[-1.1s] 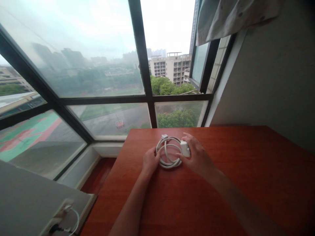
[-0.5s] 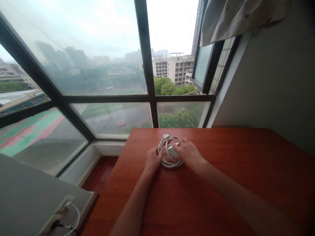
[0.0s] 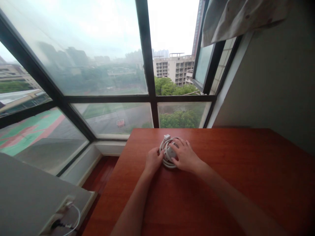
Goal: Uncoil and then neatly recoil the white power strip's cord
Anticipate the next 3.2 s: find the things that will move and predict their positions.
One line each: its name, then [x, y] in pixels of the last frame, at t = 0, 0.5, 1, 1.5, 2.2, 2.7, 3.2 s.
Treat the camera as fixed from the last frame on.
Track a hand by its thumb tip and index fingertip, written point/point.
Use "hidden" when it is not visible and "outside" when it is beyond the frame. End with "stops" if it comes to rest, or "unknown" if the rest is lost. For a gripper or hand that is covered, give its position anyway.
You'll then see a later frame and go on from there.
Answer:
white power strip with coiled cord: [170, 153] [171, 152] [182, 156] [189, 155] [181, 155] [175, 151] [155, 141]
left hand: [164, 151]/[164, 154] [162, 151]/[162, 152] [169, 154]/[169, 152] [172, 155]/[174, 151] [159, 147]/[160, 147] [162, 149]/[159, 142] [137, 143]/[131, 138]
right hand: [172, 159]/[170, 145] [175, 151]/[174, 139] [197, 148]/[197, 138] [198, 146]/[196, 142] [206, 145]/[203, 146] [190, 154]/[189, 160] [176, 141]/[175, 141]

